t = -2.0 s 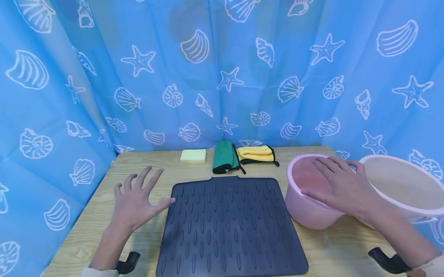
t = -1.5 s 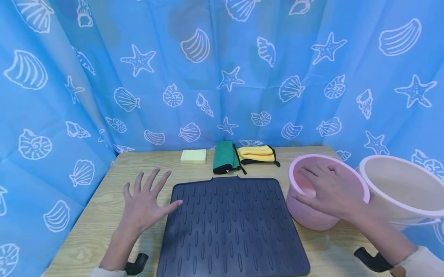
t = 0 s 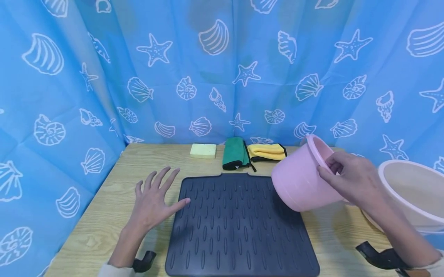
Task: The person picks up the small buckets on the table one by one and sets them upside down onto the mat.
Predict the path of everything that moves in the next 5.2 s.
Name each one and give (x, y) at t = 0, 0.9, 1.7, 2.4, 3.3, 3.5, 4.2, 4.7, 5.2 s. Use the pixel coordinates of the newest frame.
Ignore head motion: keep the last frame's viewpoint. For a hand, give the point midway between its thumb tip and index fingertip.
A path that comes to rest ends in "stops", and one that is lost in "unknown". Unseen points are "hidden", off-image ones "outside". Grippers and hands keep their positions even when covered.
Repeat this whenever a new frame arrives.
small pink plastic bucket: (308, 175) (288, 171) (275, 167) (257, 167) (244, 172) (238, 171) (208, 171) (189, 174) (169, 178)
left hand: (189, 182) (201, 178) (221, 169) (231, 168) (229, 167) (222, 167) (192, 167) (172, 170) (152, 175)
right hand: (322, 167) (312, 160) (301, 155) (286, 156) (274, 161) (271, 163) (280, 188) (283, 211) (287, 229)

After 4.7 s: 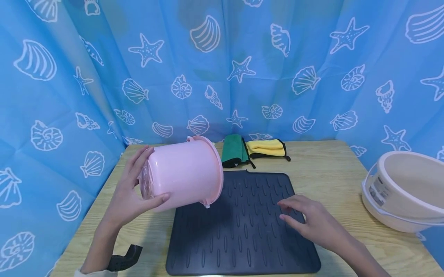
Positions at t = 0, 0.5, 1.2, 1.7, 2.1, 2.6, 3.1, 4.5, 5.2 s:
small pink plastic bucket: (182, 174) (163, 178) (142, 187) (128, 185) (144, 183) (162, 183) (171, 182) (188, 181) (197, 181)
left hand: (166, 170) (146, 176) (128, 179) (121, 170) (138, 167) (159, 165) (169, 163) (193, 157) (205, 156)
right hand: (280, 207) (285, 226) (288, 240) stops

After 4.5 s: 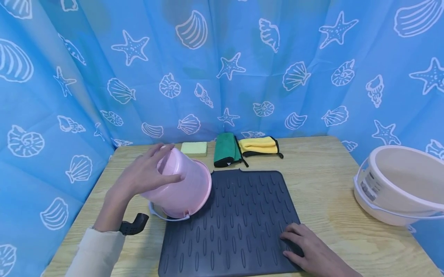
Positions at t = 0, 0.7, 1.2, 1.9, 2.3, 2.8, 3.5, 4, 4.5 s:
small pink plastic bucket: (178, 183) (187, 182) (190, 183) stops
left hand: (183, 158) (195, 157) (203, 158) (212, 160) (213, 160) (222, 167) (244, 212) (243, 223) (242, 236)

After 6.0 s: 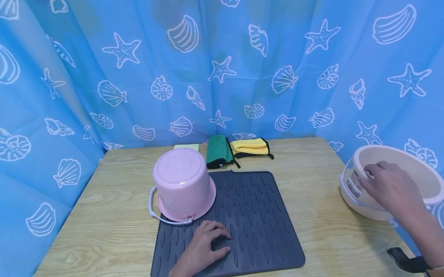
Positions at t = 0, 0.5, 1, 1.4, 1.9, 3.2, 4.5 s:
small beige plastic bucket: (388, 182) (379, 176) (352, 169) (334, 167) (313, 168) (286, 163) (274, 159)
left hand: (235, 240) (234, 240) (234, 241) (233, 240) (233, 240) (235, 204) (247, 162)
right hand: (361, 174) (367, 177) (355, 169) (343, 167) (329, 167) (310, 156) (302, 151)

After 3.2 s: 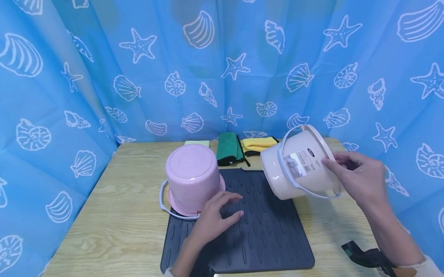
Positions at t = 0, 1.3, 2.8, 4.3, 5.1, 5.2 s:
small beige plastic bucket: (300, 164) (288, 159) (267, 159) (260, 162) (258, 165) (258, 167)
left hand: (246, 202) (259, 161) (257, 154) (257, 151) (262, 154) (263, 155)
right hand: (326, 158) (317, 152) (303, 158) (285, 233) (281, 246) (281, 246)

